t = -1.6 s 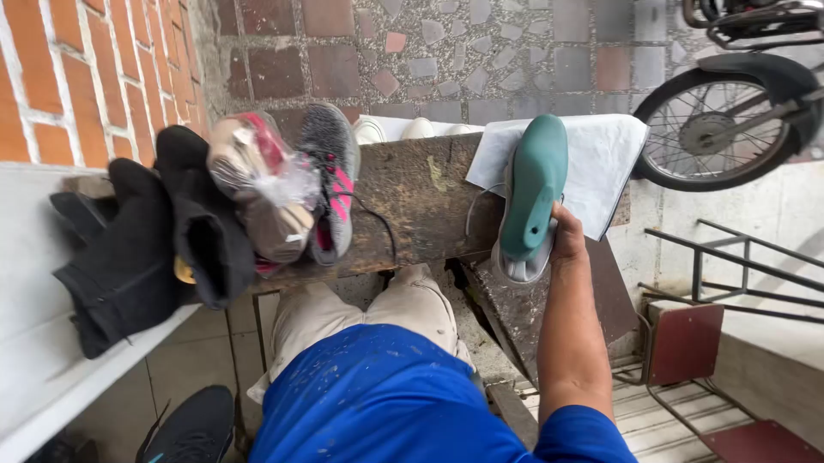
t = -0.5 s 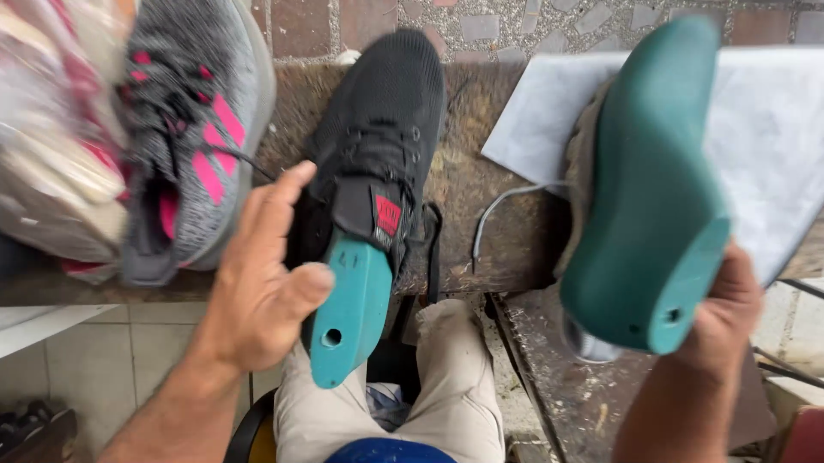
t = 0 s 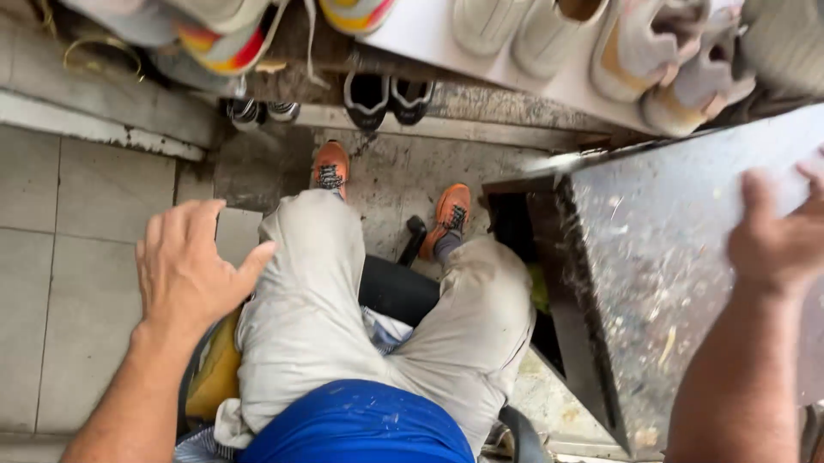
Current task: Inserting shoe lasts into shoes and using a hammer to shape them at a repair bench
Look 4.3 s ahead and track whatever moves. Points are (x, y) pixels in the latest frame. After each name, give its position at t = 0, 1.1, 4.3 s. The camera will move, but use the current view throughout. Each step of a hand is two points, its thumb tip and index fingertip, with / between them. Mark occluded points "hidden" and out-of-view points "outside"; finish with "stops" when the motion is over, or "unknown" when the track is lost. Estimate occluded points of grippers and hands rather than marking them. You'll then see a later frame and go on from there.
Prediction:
worn wooden tool drawer: (573, 302) (573, 302) (564, 251)
left hand: (268, 248)/(211, 206) (192, 329)/(181, 314) (216, 265)/(193, 241)

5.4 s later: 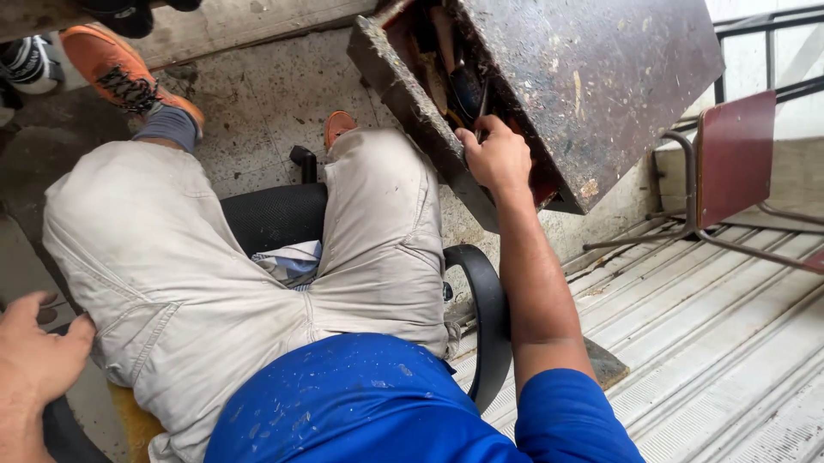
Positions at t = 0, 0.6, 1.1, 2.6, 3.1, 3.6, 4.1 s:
worn wooden tool drawer: (438, 122) (438, 122) (438, 122) (446, 97) (431, 125) stops
steel cobbler's hammer: hidden (488, 105) (515, 131) (608, 79) stops
left hand: (89, 316)/(50, 298) (85, 320)/(59, 295) (94, 315)/(87, 302) (72, 305)/(56, 299) (116, 247)/(79, 221) (206, 245)/(152, 207) (193, 241)/(150, 206)
right hand: (460, 130)/(476, 127) (480, 119)/(480, 124) (527, 176)/(514, 151) (454, 156)/(466, 140) (435, 98)/(459, 45) unknown

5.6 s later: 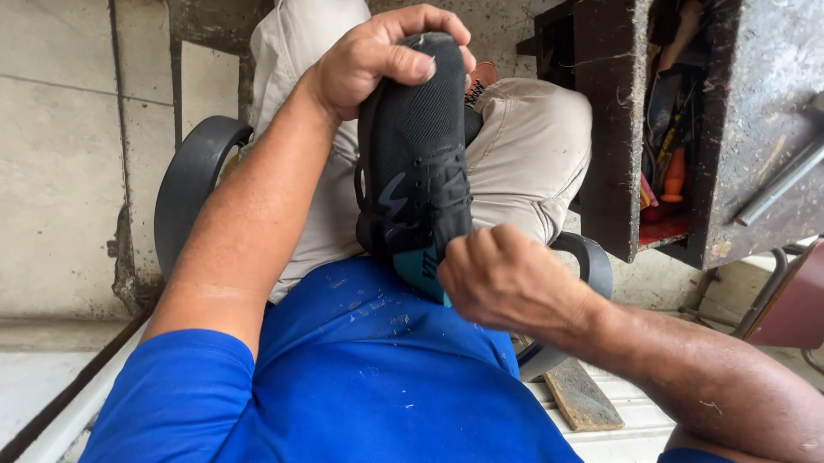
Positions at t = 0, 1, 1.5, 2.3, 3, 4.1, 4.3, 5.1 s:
black sneaker with red tongue label: (412, 148) (412, 129) (410, 122) (456, 124) (453, 129) (475, 82) (485, 80) (492, 79)
teal plastic shoe last: (420, 270) (458, 235) (465, 235) (528, 158) (514, 163) (530, 145) (530, 146) (535, 131)
left hand: (427, 72)/(460, 42) (390, 37)/outside (379, 74)/(405, 24) (439, 154)/(420, 58) (452, 166)/(451, 89) (467, 163)/(455, 137) (462, 170)/(454, 147) (476, 143)/(473, 142)
right hand: (451, 259)/(472, 279) (453, 264)/(472, 193) (454, 257)/(465, 173) (545, 164)/(563, 114) (465, 197)/(484, 160) (494, 169)/(546, 137) (496, 170)/(546, 139) (506, 168)/(550, 116)

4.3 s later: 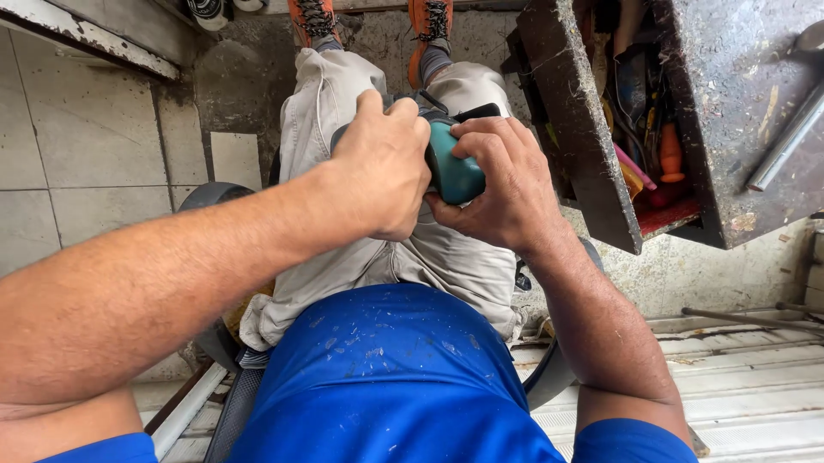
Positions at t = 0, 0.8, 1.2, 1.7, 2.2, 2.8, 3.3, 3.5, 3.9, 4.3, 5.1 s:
black sneaker with red tongue label: (406, 116) (404, 114) (389, 122) (376, 109) (382, 111) (380, 116) (381, 111) (388, 110) (383, 103) (393, 107) (376, 112)
teal plastic shoe last: (453, 163) (455, 150) (456, 142) (432, 140) (447, 141) (445, 147) (444, 144) (446, 145) (451, 142) (446, 150) (416, 124)
long metal shoehorn: hidden hidden hidden hidden (637, 68) (630, 79) (626, 73) (632, 87) (712, 174) (616, 194) (463, 215)
left hand: (411, 196)/(407, 177) (408, 171)/(406, 170) (395, 188)/(397, 193) (386, 161)/(376, 155) (375, 163)/(402, 139) (394, 161)/(385, 162) (391, 154)/(398, 148) (388, 156)/(406, 144) (391, 151)/(399, 142) (394, 153)/(398, 148) (380, 154)/(395, 99)
right hand: (433, 191)/(460, 154) (441, 187)/(459, 134) (435, 177)/(465, 124) (408, 168)/(436, 114) (639, 108)/(648, 81) (615, 114)/(627, 105) (632, 124)/(643, 98) (671, 133)/(670, 105) (744, 229)/(746, 221) (699, 306)/(704, 218) (492, 255)/(498, 235)

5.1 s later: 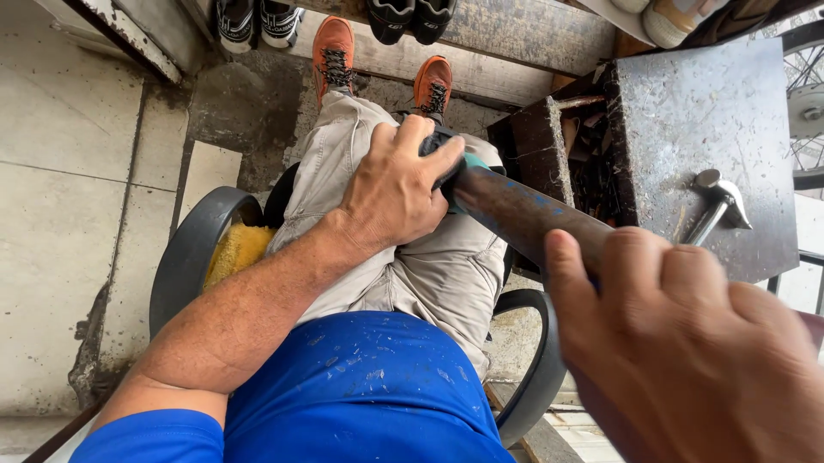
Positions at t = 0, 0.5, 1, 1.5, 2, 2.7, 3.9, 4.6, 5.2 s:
black sneaker with red tongue label: (440, 152) (438, 154) (440, 174) (458, 195) (463, 198) (460, 189) (466, 194) (477, 190) (484, 194)
teal plastic shoe last: (471, 167) (473, 175) (480, 167) (505, 201) (509, 200) (520, 203) (513, 207) (527, 203) hidden
long metal shoehorn: (554, 229) (523, 230) (542, 227) (532, 245) (530, 235) (530, 223) (551, 239) (529, 218) (527, 242)
left hand: (433, 185)/(460, 145) (437, 186)/(437, 171) (421, 189)/(447, 163) (439, 243)/(462, 182) (437, 239)/(472, 172) (474, 251)/(506, 192) (494, 271)/(486, 194) (487, 252)/(523, 186) (491, 214)/(501, 186)
right hand: (576, 260)/(579, 246) (500, 235)/(519, 266) (570, 274)/(582, 222) (569, 248)/(576, 263) (564, 234)/(570, 247) (556, 213)/(548, 207) (557, 230)/(585, 242) (560, 213)/(552, 207) (550, 251)/(556, 271)

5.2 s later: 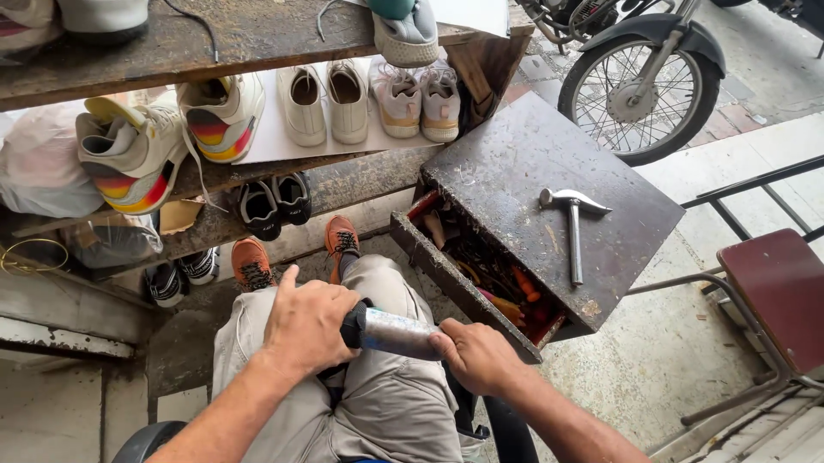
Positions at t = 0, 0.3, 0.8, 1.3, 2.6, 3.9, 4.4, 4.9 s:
black sneaker with red tongue label: (341, 324) (349, 320) (340, 324) (338, 331) (263, 333) (310, 349) (307, 351) (303, 357)
teal plastic shoe last: hidden hidden hidden hidden (233, 322) (283, 345) (284, 346) (269, 354)
steel cobbler's hammer: (574, 229) (574, 229) (574, 229) (574, 229) (574, 229) (453, 317) (311, 326) (318, 345)
long metal shoehorn: (412, 338) (411, 324) (412, 342) (408, 336) (515, 194) (376, 284) stops
left hand: (357, 337)/(351, 311) (371, 326)/(353, 307) (352, 338)/(348, 303) (341, 345)/(331, 320) (237, 353)/(222, 319) (287, 392)/(256, 337) (285, 379)/(262, 337) (274, 375)/(254, 362)
right hand: (431, 336)/(455, 348) (434, 316)/(443, 323) (439, 348)/(453, 358) (438, 344)/(451, 340) (531, 235)/(540, 230) (441, 334)/(425, 309) (363, 341)/(382, 332) (343, 369)/(373, 372)

